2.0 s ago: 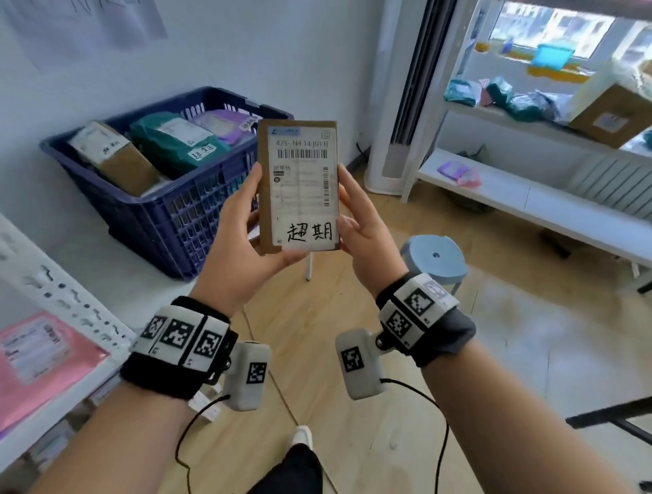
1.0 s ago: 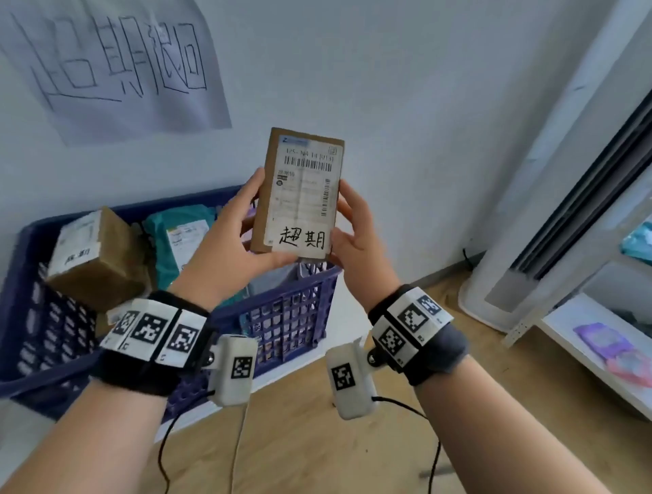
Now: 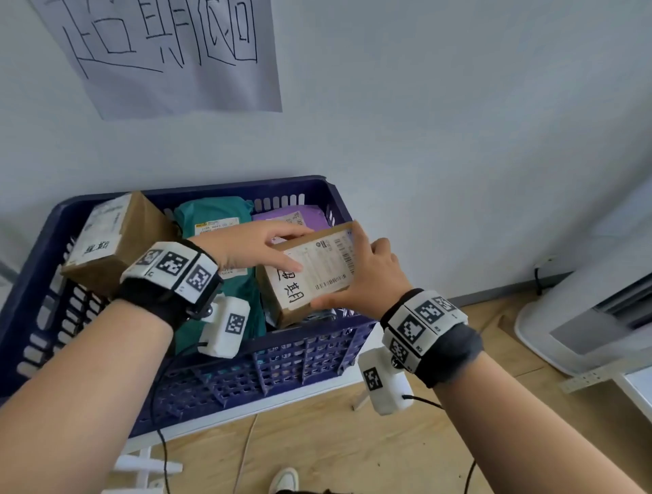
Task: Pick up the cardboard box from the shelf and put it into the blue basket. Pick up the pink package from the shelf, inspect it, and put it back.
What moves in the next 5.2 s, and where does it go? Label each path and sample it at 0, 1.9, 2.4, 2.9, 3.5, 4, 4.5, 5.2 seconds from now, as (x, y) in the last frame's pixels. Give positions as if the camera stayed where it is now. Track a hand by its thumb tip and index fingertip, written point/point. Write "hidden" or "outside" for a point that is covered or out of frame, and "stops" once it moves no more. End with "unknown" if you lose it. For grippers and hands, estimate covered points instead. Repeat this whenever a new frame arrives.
small cardboard box with handwritten label: (311, 273) (310, 304) (311, 313) (314, 313) (299, 315) (299, 315) (299, 315) hidden
left hand: (303, 272)/(321, 235) (282, 336)/(297, 289) (280, 336)/(317, 285) (277, 340)/(326, 288) (298, 265)/(302, 246) (246, 187)/(225, 116) (152, 336)/(82, 251) unknown
right hand: (308, 306)/(354, 222) (333, 304)/(322, 279) (327, 305)/(323, 292) (327, 302)/(334, 290) (305, 233)/(310, 233) (245, 182)/(248, 121) (192, 309)/(173, 211) unknown

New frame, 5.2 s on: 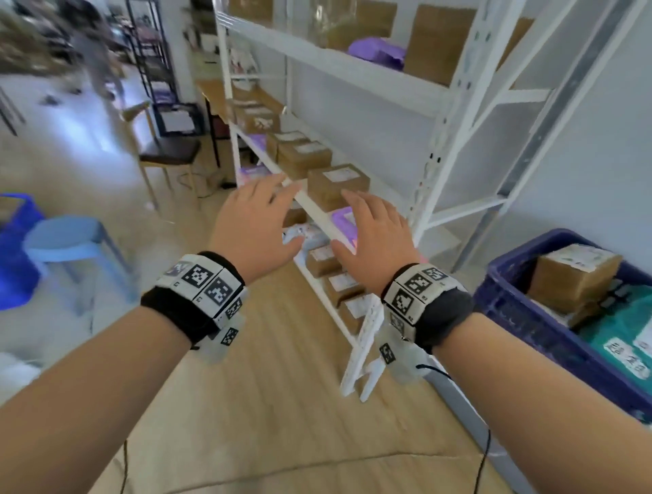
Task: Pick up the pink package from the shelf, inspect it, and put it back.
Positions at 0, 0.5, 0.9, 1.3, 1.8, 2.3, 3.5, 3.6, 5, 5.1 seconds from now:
left hand: (296, 232)/(288, 187) (127, 188)/(118, 147) (142, 152)/(134, 116) (149, 114)/(139, 86) (138, 84)/(136, 64) (169, 82)/(171, 66) (202, 90)/(214, 83) (201, 96)/(212, 90) (233, 178)/(240, 172) (235, 182)/(242, 176)
right hand: (325, 240)/(338, 192) (167, 199)/(177, 158) (167, 159)/(175, 128) (166, 120)/(171, 96) (151, 92)/(159, 73) (179, 88)/(190, 76) (213, 88)/(225, 81) (211, 91)/(223, 86) (238, 174)/(248, 171) (239, 177)/(249, 175)

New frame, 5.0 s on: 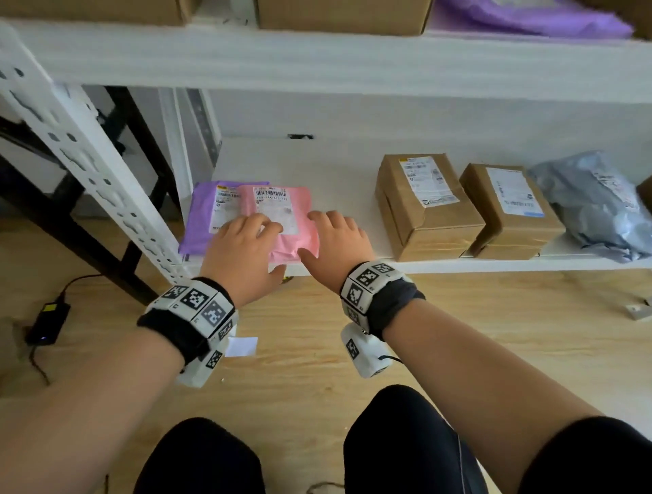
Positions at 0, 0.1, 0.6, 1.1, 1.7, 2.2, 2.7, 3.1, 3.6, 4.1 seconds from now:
pink mailer package: (280, 221) (280, 221) (280, 223) (287, 224) (304, 238) (300, 245) (290, 225) (325, 212) (312, 225) (311, 230)
left hand: (278, 276)/(274, 239) (279, 280)/(275, 244) (271, 253)/(278, 226) (271, 258)/(280, 238) (276, 251)/(249, 222) (275, 254)/(277, 251) (286, 240)/(273, 223) (298, 241)/(310, 227) (277, 237)/(279, 230) (277, 244)/(270, 229)
right hand: (300, 248)/(310, 214) (298, 255)/(307, 221) (299, 260)/(309, 226) (310, 246)/(322, 228) (321, 258)/(322, 241) (322, 265)/(321, 248) (290, 255)/(306, 231) (317, 242)/(320, 223) (341, 249)/(335, 229) (341, 251)/(336, 234)

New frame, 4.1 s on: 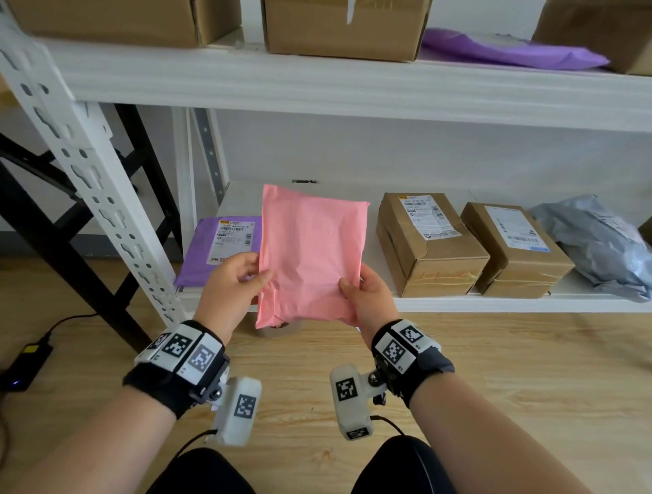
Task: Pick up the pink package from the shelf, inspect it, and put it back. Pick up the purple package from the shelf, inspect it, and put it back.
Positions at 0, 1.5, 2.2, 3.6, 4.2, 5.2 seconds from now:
pink mailer package: (311, 258) (301, 247) (315, 244) (317, 255) stops
left hand: (275, 271)/(268, 256) (265, 261)/(277, 251) (264, 263)/(264, 241) (238, 267)/(229, 244) (236, 278)/(240, 270) (210, 269)/(182, 240)
right hand: (341, 282)/(336, 263) (311, 282)/(347, 245) (332, 279)/(347, 253) (295, 250)/(297, 209) (289, 277)/(282, 246) (270, 290)/(265, 273)

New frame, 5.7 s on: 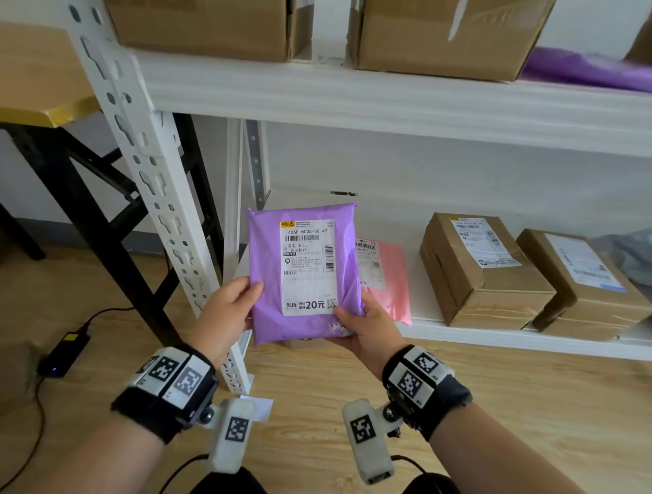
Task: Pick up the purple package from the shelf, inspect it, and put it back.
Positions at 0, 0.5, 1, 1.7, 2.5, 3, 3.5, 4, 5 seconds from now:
purple mailer package: (305, 273) (295, 268) (324, 237) (318, 253) (322, 258) (281, 239) (280, 254) (279, 263) (280, 268)
left hand: (261, 283)/(273, 287) (257, 272)/(263, 286) (313, 288)/(324, 255) (266, 257)/(259, 237) (286, 273)/(259, 243) (290, 265)/(289, 243) (260, 270)/(264, 256) (255, 264)/(235, 236) (246, 316)/(260, 298)
right hand: (331, 312)/(331, 296) (339, 299)/(356, 265) (289, 293)/(311, 258) (351, 282)/(344, 264) (349, 283)/(345, 271) (265, 304)/(284, 253) (292, 298)/(304, 256) (303, 307)/(314, 265) (287, 313)/(292, 284)

